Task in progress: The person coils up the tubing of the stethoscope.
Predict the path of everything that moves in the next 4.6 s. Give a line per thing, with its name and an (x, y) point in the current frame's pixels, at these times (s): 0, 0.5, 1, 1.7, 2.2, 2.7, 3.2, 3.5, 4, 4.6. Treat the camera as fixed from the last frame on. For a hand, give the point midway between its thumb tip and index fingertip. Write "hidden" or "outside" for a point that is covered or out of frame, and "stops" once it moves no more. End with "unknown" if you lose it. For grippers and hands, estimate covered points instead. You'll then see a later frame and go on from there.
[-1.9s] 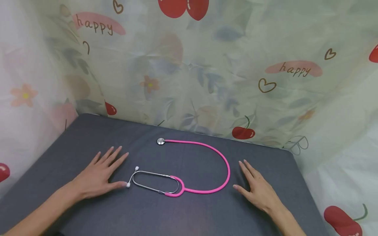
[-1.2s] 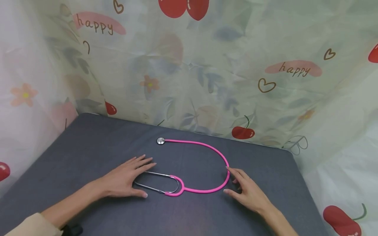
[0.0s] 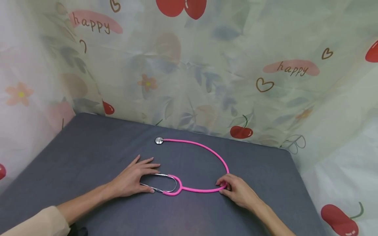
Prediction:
pink stethoscope: (182, 187) (182, 178) (183, 173) (185, 181) (190, 186) (192, 179) (190, 177) (189, 177) (188, 179) (183, 171)
left hand: (159, 180) (157, 173) (158, 171) (161, 173) (166, 176) (170, 177) (174, 175) (175, 176) (177, 179) (169, 172)
right hand: (217, 185) (219, 180) (219, 169) (213, 163) (204, 159) (195, 160) (188, 164) (184, 166) (182, 167) (194, 159)

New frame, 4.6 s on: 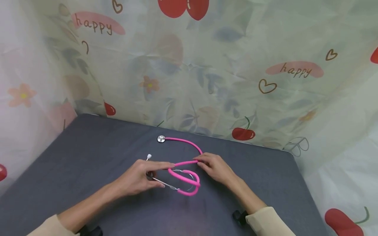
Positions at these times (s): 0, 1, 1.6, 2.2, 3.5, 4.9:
pink stethoscope: (184, 172) (178, 156) (176, 155) (177, 162) (179, 172) (183, 179)
left hand: (170, 174) (164, 157) (164, 155) (166, 159) (172, 169) (178, 179)
right hand: (195, 161) (194, 164) (190, 174) (189, 175) (191, 160) (185, 150)

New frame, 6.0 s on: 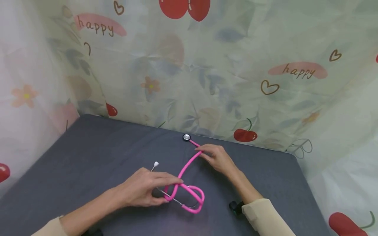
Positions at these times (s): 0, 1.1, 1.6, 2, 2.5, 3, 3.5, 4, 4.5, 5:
pink stethoscope: (181, 186) (176, 156) (171, 148) (171, 146) (173, 149) (174, 153) (175, 156) (175, 158) (170, 155) (167, 154)
left hand: (176, 188) (167, 160) (164, 151) (164, 148) (168, 150) (170, 154) (171, 156) (172, 159) (168, 155) (164, 155)
right hand: (197, 151) (199, 146) (196, 154) (193, 158) (188, 164) (185, 166) (182, 168) (178, 170) (179, 170) (189, 173)

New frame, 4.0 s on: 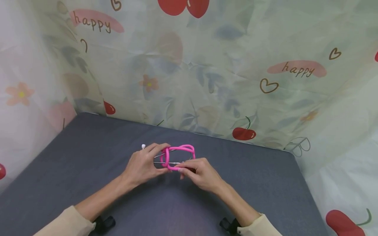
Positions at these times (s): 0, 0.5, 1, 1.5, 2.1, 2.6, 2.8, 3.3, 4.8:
pink stethoscope: (174, 157) (169, 154) (165, 153) (169, 159) (172, 164) (175, 172) (175, 174) (176, 174) (169, 153)
left hand: (171, 157) (167, 154) (163, 154) (167, 159) (169, 164) (172, 171) (172, 172) (174, 172) (165, 153)
right hand: (177, 169) (178, 169) (187, 172) (187, 165) (188, 158) (189, 150) (189, 148) (189, 147) (188, 166)

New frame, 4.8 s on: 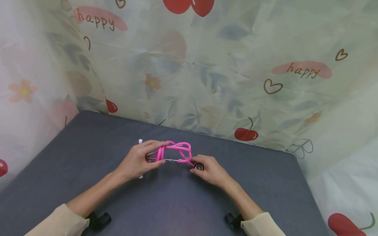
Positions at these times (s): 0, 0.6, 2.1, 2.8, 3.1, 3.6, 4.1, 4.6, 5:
pink stethoscope: (171, 153) (170, 153) (169, 153) (171, 155) (171, 155) (172, 156) (173, 157) (176, 159) (176, 160)
left hand: (167, 153) (166, 152) (166, 152) (168, 155) (168, 155) (169, 156) (170, 157) (173, 159) (172, 160)
right hand: (189, 166) (182, 173) (179, 173) (187, 160) (188, 159) (190, 159) (190, 154) (188, 156) (186, 156)

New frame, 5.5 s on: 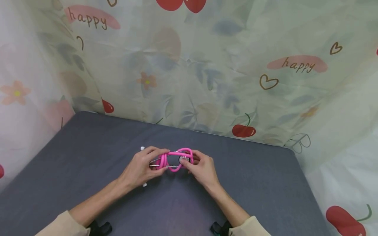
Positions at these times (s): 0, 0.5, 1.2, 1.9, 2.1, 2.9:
pink stethoscope: (172, 159) (173, 158) (174, 158) (175, 159) (176, 161) (178, 164)
right hand: (183, 155) (185, 153) (187, 153) (190, 156) (192, 159) (197, 163)

